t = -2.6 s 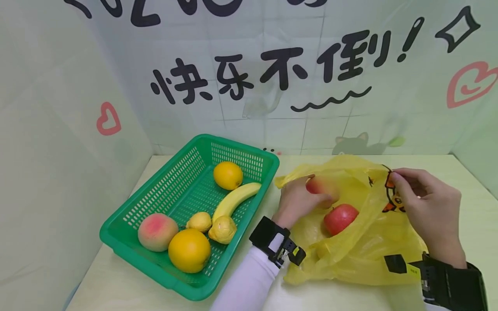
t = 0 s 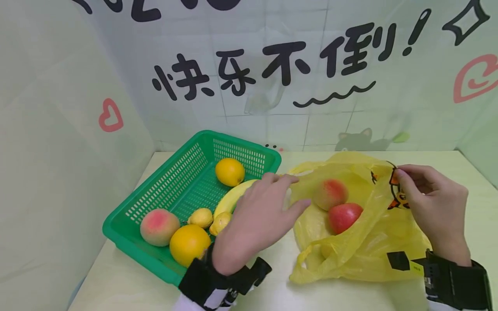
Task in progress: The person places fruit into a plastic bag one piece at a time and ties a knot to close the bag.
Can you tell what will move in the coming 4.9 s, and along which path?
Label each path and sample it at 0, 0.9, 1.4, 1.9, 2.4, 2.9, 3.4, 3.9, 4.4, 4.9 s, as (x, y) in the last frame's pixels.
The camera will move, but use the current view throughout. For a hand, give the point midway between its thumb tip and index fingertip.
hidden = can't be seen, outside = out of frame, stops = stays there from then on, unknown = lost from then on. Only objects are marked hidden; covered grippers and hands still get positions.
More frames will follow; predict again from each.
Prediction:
peach with pink blush: (160, 227) (160, 227) (160, 227) (163, 230) (163, 230) (164, 230) (171, 215) (197, 200) (252, 197) (304, 214)
left hand: (297, 188) (187, 193) (173, 216) (168, 221) (171, 227) (172, 227) (179, 212) (202, 202) (253, 198) (300, 212)

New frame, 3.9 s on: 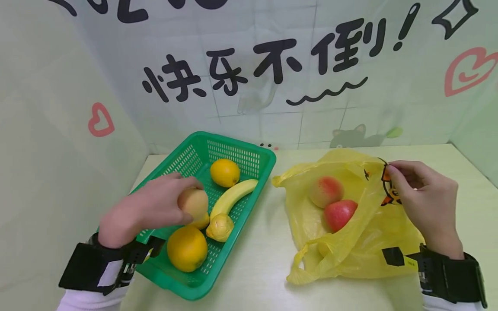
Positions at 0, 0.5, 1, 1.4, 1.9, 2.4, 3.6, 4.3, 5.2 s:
peach with pink blush: (191, 203) (246, 198) (299, 214) (319, 213) (330, 207) (334, 214) (339, 217) (339, 217) (336, 220)
left hand: (197, 205) (248, 199) (296, 212) (315, 211) (327, 205) (331, 211) (338, 214) (341, 213) (331, 209)

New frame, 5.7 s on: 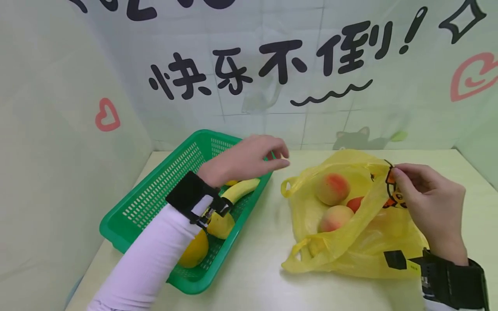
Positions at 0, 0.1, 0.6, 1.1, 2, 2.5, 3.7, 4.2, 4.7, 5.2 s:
orange: (231, 181) (231, 181) (231, 181) (230, 172) (230, 171) (229, 163) (320, 178) (334, 194) (341, 198) (336, 193)
left hand: (283, 162) (267, 157) (240, 157) (234, 169) (233, 171) (232, 163) (320, 181) (333, 197) (340, 200) (332, 195)

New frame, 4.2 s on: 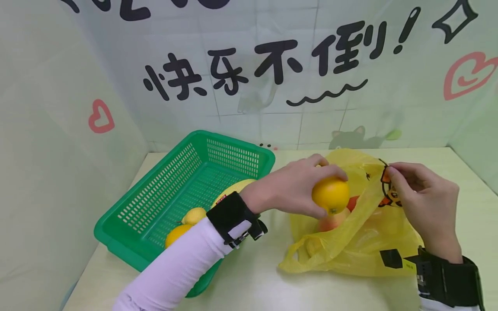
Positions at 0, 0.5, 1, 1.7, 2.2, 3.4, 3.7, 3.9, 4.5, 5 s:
left hand: (330, 197) (336, 200) (329, 195) (332, 190) (334, 193) (332, 198) (331, 194) (329, 195) (320, 192) (278, 176)

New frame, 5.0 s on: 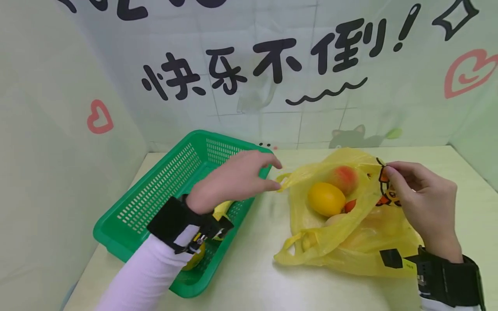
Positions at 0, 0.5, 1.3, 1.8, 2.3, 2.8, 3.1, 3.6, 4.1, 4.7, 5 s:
orange: (191, 257) (191, 257) (191, 257) (186, 247) (187, 245) (186, 242) (184, 225) (213, 192) (251, 187) (287, 196) (305, 206)
left hand: (277, 176) (204, 185) (197, 225) (199, 238) (196, 245) (193, 242) (192, 223) (218, 194) (252, 188) (288, 197) (303, 204)

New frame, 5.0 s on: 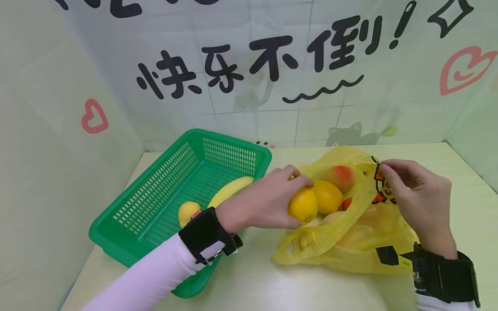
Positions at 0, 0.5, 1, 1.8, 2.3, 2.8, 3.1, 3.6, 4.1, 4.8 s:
orange: (302, 204) (318, 202) (324, 208) (326, 213) (325, 219) (326, 220) (325, 219) (319, 215) stops
left hand: (301, 202) (314, 202) (322, 206) (323, 210) (321, 216) (323, 217) (326, 217) (327, 205) (304, 195) (243, 167)

